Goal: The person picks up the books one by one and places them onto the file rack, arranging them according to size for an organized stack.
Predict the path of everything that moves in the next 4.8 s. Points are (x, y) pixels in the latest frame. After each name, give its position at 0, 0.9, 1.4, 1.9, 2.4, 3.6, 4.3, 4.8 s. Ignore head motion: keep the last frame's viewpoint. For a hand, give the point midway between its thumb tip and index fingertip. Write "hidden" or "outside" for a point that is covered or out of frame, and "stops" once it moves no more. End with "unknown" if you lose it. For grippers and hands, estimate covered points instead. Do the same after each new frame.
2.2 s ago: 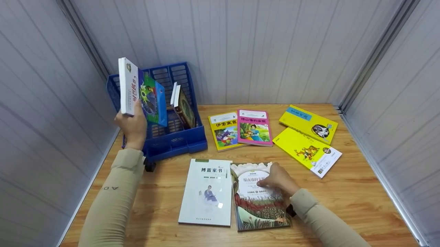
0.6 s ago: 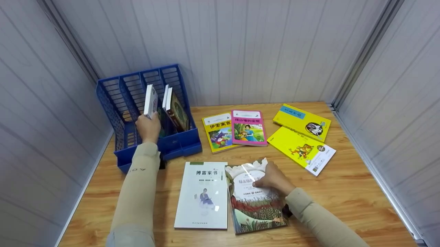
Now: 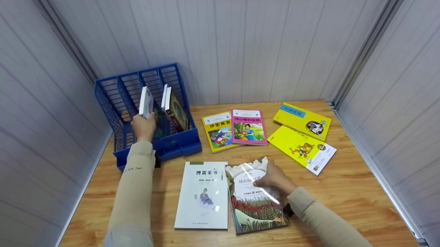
blue picture book with white spine: (152, 110) (154, 115) (145, 123) stops
book with white arch and red flower field cover: (256, 196) (255, 188) (255, 169) (253, 163) (248, 165) (237, 151) (207, 115) (180, 98)
left hand: (147, 112) (136, 115) (144, 117) (195, 128) (223, 145) (221, 149) (188, 121) (161, 110)
right hand: (258, 172) (260, 158) (262, 146) (259, 145) (251, 151) (252, 143) (222, 186) (214, 192)

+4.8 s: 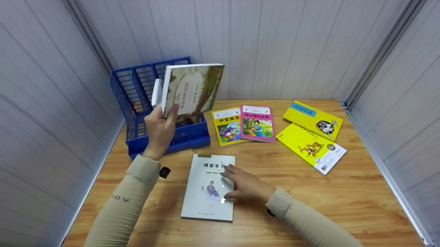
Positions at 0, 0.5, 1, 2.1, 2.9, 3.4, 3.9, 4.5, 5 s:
book with white arch and red flower field cover: (192, 91) (161, 78) (140, 74) (160, 93) (167, 95) stops
white book with seated figure on cover: (209, 187) (210, 187) (215, 187) (229, 186) (233, 185) stops
left hand: (173, 102) (150, 96) (131, 92) (148, 93) (159, 94) (157, 96) (158, 91) (162, 97) (163, 98)
right hand: (220, 184) (221, 186) (226, 186) (239, 185) (243, 182) (244, 172) (241, 175) (240, 168) (237, 168)

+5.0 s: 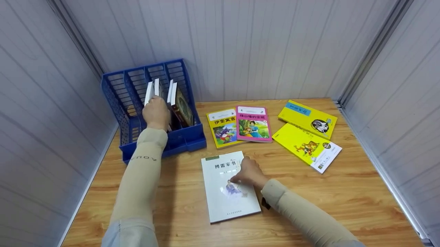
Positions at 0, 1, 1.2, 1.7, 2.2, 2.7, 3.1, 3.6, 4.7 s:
white book with seated figure on cover: (230, 186) (234, 177) (239, 170) (246, 157) (250, 156) (249, 157) (248, 157) (242, 148) (184, 97)
left hand: (156, 101) (159, 97) (169, 99) (210, 118) (227, 134) (234, 143) (237, 145) (227, 141) (163, 100)
right hand: (234, 170) (238, 159) (244, 151) (250, 139) (251, 140) (251, 144) (251, 145) (255, 141) (279, 138)

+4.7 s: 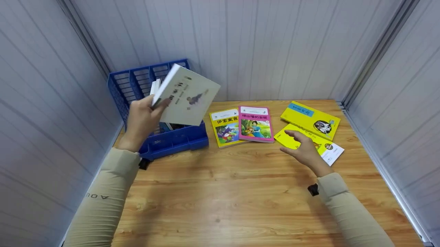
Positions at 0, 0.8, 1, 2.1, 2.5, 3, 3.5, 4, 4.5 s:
white book with seated figure on cover: (187, 96) (157, 84) (153, 82) (157, 92) (164, 97) (166, 98) (168, 102) (167, 103) (168, 105)
left hand: (166, 98) (138, 88) (135, 88) (141, 91) (150, 95) (155, 93) (156, 93) (157, 96) (157, 98)
right hand: (280, 138) (298, 144) (301, 147) (301, 154) (302, 154) stops

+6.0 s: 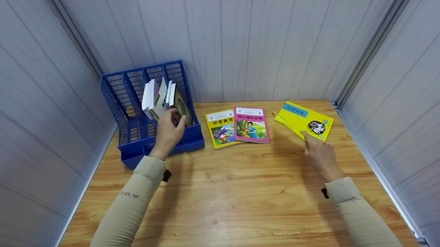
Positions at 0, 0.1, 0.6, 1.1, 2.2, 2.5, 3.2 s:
yellow book with tiger picture and white band: (296, 130) (293, 129) (282, 126) (269, 135) (249, 146) (245, 145) (216, 130)
left hand: (179, 112) (188, 116) (221, 128) (242, 138) (229, 141) (226, 140) (203, 129)
right hand: (302, 136) (300, 136) (291, 135) (275, 142) (254, 154) (250, 156) (269, 148)

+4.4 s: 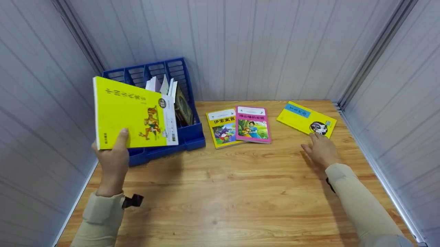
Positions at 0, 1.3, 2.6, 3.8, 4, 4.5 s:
yellow book with tiger picture and white band: (135, 115) (106, 97) (138, 104) (138, 109) stops
yellow book with blue title label and portrait: (307, 121) (307, 121) (307, 128) (306, 136) stops
left hand: (122, 123) (100, 102) (133, 104) (134, 107) (132, 109) (132, 110)
right hand: (304, 138) (306, 140) (305, 150) (299, 156) (302, 154) (305, 152)

